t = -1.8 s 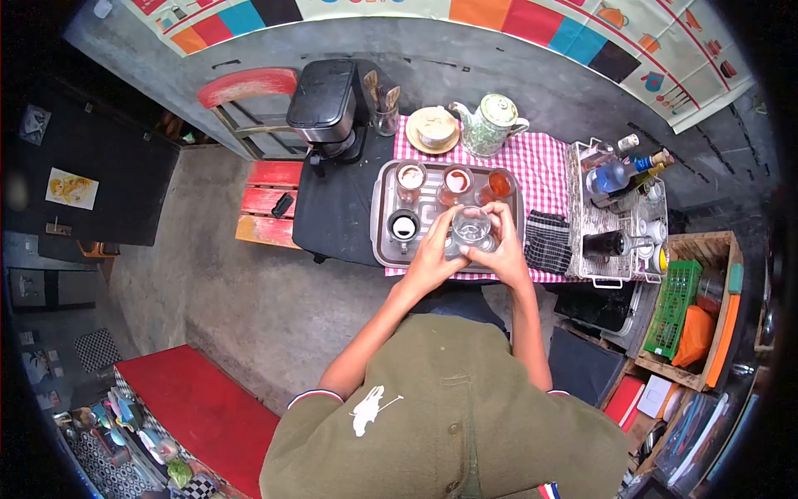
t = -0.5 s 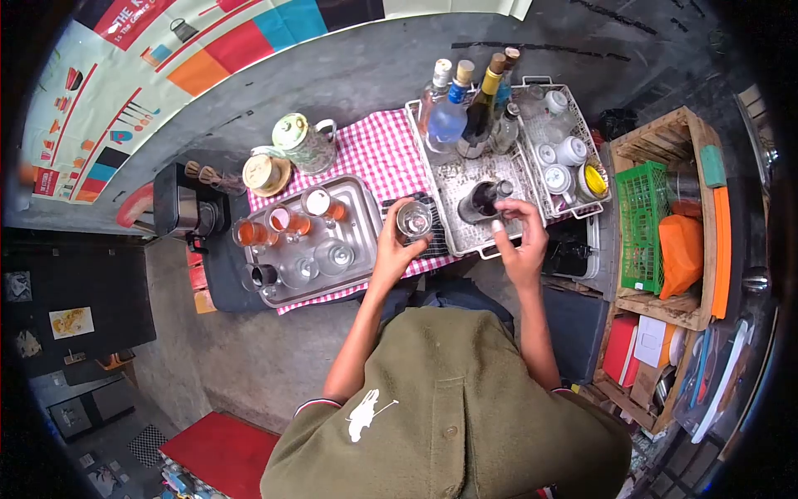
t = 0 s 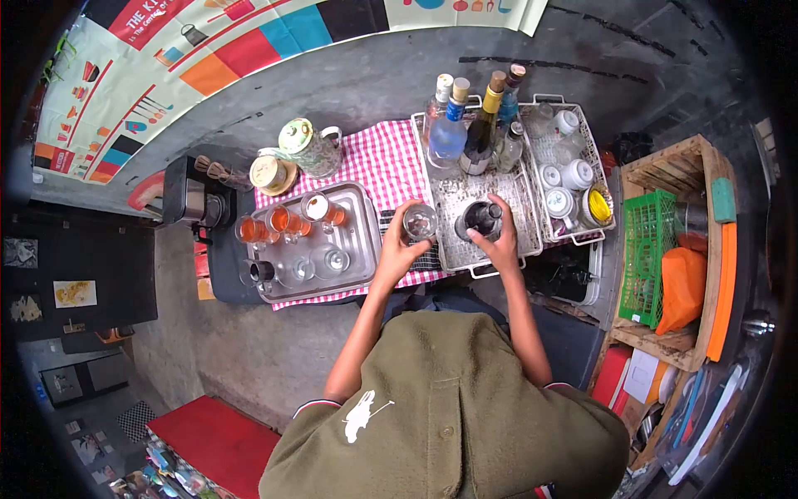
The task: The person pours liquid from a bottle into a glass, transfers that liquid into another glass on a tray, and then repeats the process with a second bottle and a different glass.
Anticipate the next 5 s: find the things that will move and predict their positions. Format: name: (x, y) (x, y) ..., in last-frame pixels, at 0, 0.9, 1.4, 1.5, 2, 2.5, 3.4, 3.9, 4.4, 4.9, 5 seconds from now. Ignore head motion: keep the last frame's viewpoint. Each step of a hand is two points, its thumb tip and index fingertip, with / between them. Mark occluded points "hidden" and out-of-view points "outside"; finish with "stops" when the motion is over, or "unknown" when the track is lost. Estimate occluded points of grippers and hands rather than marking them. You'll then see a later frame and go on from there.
clear drinking glass: (419, 223) (428, 219) (425, 217) (429, 216) (434, 228) (432, 235) stops
glass bottle of dark liquid: (480, 220) (476, 215) (487, 220) (493, 224) (499, 255) (485, 259) (486, 268) stops
left hand: (429, 242)/(416, 202) (442, 237)/(426, 196) (445, 233)/(423, 194) (448, 234)/(426, 194) (450, 244)/(429, 205) (445, 255)/(429, 215) (444, 262)/(431, 220) stops
right hand: (469, 230)/(490, 197) (468, 207)/(477, 194) (487, 197)/(490, 186) (490, 201)/(491, 190) (475, 249)/(476, 242) (466, 273)/(472, 264) (464, 281)/(476, 268) (464, 283)/(479, 269) stops

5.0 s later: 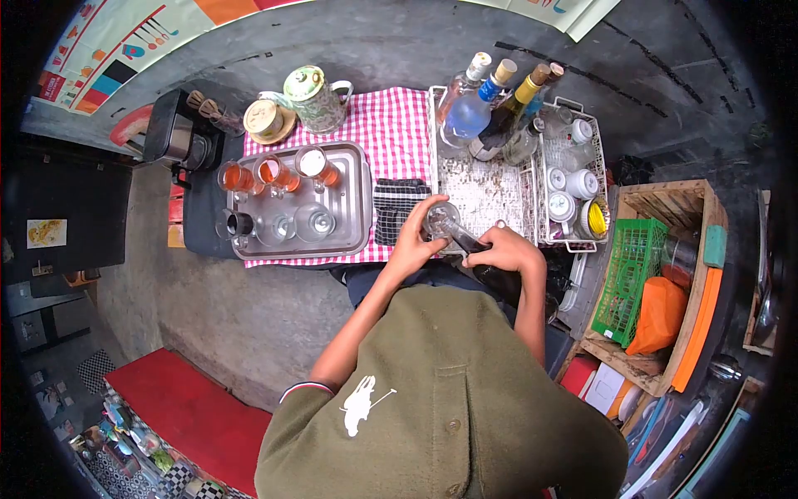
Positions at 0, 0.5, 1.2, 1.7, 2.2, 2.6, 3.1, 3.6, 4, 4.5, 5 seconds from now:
clear drinking glass: (440, 220) (444, 221) (445, 222) (446, 223) (448, 224) (449, 224) (448, 224) (448, 223) (442, 212) (425, 192) (414, 195)
glass bottle of dark liquid: (485, 259) (489, 263) (490, 263) (491, 265) (492, 266) (492, 265) (492, 266) (492, 266) (492, 256) (507, 246) (482, 203)
right hand: (466, 267)/(482, 257) (468, 267)/(482, 259) (469, 267)/(484, 258) (470, 268)/(486, 262) (471, 269)/(488, 263) (471, 270)/(487, 264) (472, 270)/(486, 264) (471, 270)/(485, 263) (473, 259)/(487, 255) (499, 211)/(497, 206) (486, 175)/(488, 168)

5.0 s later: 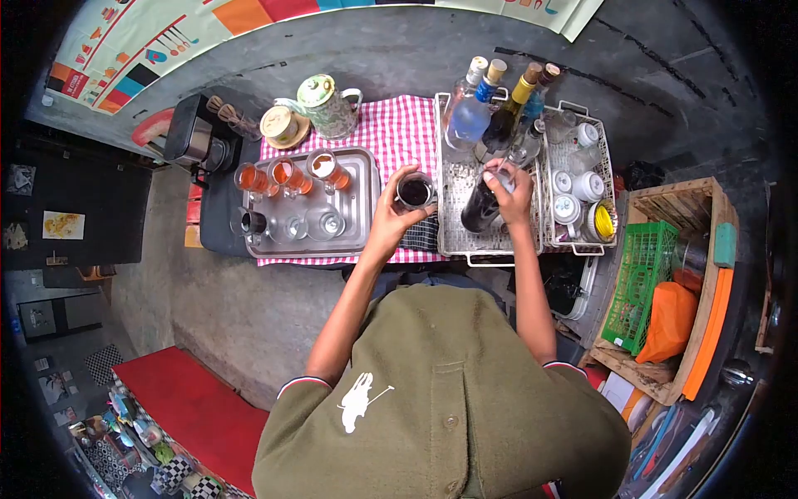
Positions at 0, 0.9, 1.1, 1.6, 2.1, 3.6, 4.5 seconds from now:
clear drinking glass: (414, 192) (424, 189) (427, 188) (429, 196) (421, 198) (239, 229) (251, 218)
left hand: (432, 212)/(415, 167) (439, 210)/(425, 165) (440, 209)/(428, 165) (443, 218)/(431, 173) (437, 220)/(424, 175) (243, 247)/(234, 203) (258, 234)/(231, 215)
right hand: (485, 174)/(488, 167) (469, 200)/(479, 183) (469, 200)/(480, 182) (467, 202)/(486, 185) (503, 197)/(524, 179) (240, 246)/(239, 208) (245, 235)/(250, 202)

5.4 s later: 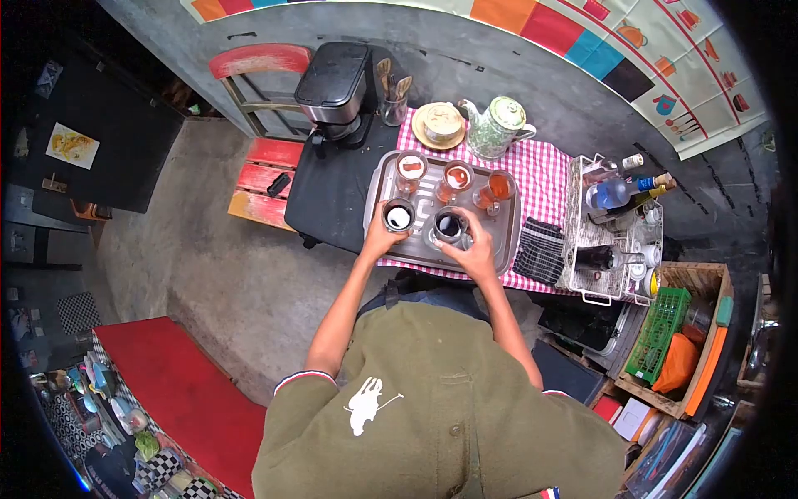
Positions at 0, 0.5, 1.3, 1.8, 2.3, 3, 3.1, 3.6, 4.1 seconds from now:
stemmed glass of dark liquid: (398, 217) (395, 220) (419, 225) (423, 230) (426, 232) stops
left hand: (411, 231)/(395, 203) (412, 233)/(395, 204) (440, 248)/(419, 201) (442, 254)/(422, 207) (440, 253)/(424, 207) stops

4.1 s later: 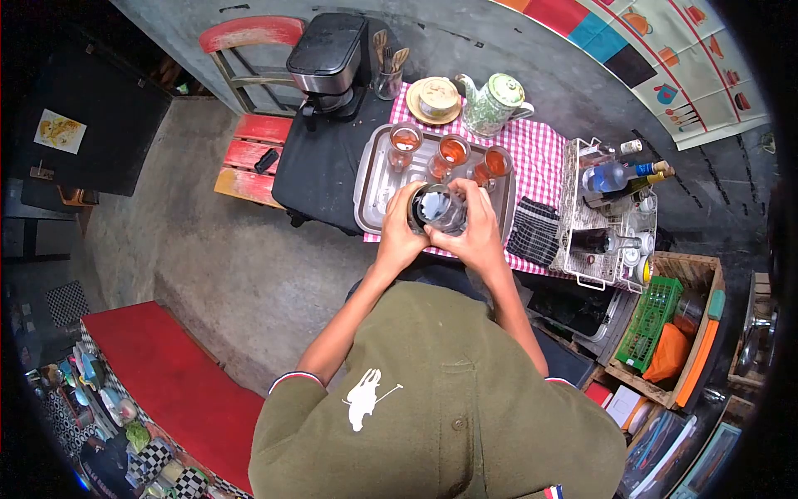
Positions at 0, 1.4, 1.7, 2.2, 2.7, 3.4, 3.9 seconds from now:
right hand: (430, 230)/(452, 187) (436, 227)/(454, 184) (434, 224)/(452, 182) (432, 221)/(447, 178) (430, 220)/(445, 176) (429, 221)/(443, 175) (427, 219)/(440, 173)

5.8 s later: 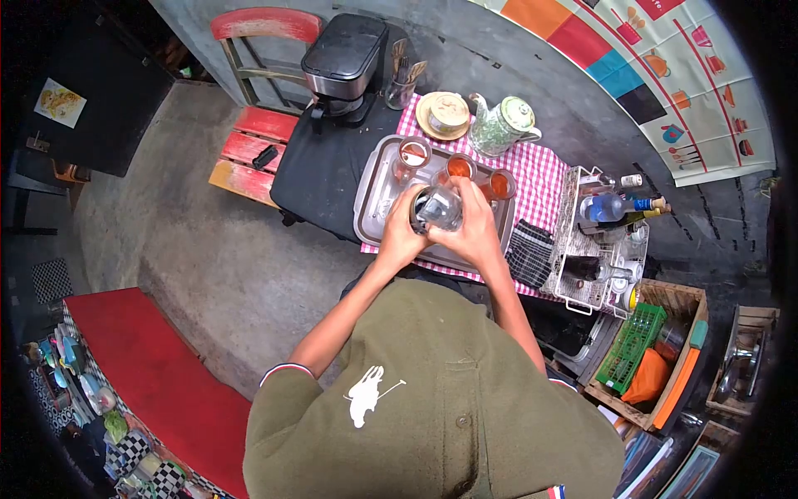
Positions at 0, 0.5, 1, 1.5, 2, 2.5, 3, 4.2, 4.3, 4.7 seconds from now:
clear drinking glass: (441, 208) (444, 206) (444, 208) (444, 211) (442, 214) (441, 214) (445, 213) (464, 221) (466, 219) (474, 217)
stemmed glass of dark liquid: (420, 212) (422, 210) (424, 213) (423, 216) (424, 220) (425, 222) (426, 225) (424, 234) (425, 233) (404, 214)
right hand: (432, 228)/(449, 184) (435, 226)/(450, 184) (436, 229)/(452, 185) (437, 233)/(452, 190) (438, 236)/(450, 190) (437, 238)/(449, 194) (443, 233)/(456, 199) (458, 239)/(459, 217) (459, 240)/(461, 212) (467, 244)/(473, 204)

